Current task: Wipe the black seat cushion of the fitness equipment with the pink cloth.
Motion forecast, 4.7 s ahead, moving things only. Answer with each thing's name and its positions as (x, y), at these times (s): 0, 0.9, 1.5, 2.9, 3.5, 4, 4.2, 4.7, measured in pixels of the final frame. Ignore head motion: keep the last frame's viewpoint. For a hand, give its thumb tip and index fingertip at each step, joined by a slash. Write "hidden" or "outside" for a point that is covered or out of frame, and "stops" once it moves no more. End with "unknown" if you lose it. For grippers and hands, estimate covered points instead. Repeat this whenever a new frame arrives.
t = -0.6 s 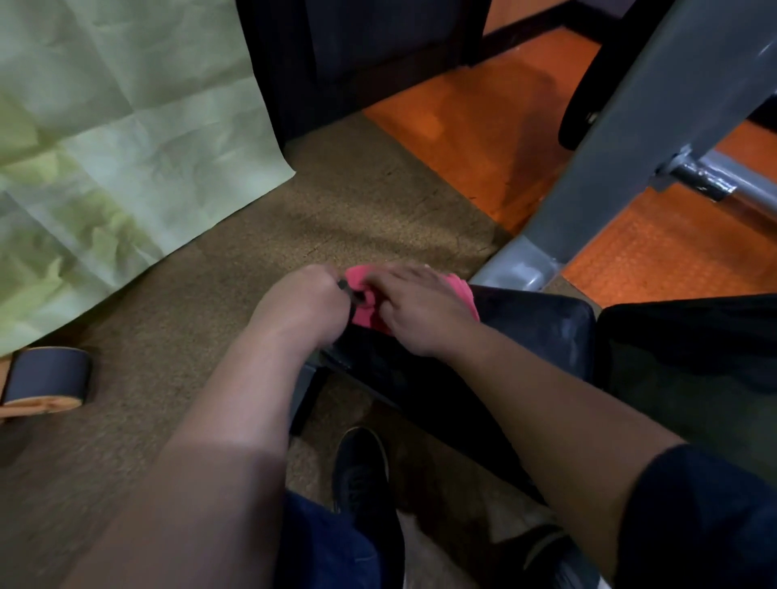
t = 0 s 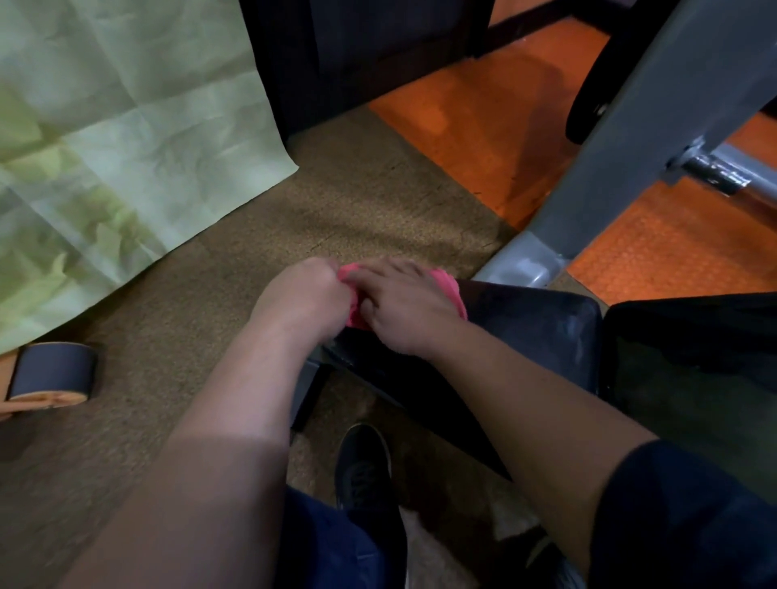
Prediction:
pink cloth: (403, 295) (391, 320) (392, 336) (659, 398) hidden hidden hidden hidden
left hand: (341, 284)/(344, 295) (324, 285)/(332, 280) (322, 290)/(332, 270) (726, 331)/(676, 289) unknown
right hand: (363, 299)/(345, 275) (332, 358)/(311, 323) (351, 396)/(321, 359) (721, 322)/(683, 269) unknown

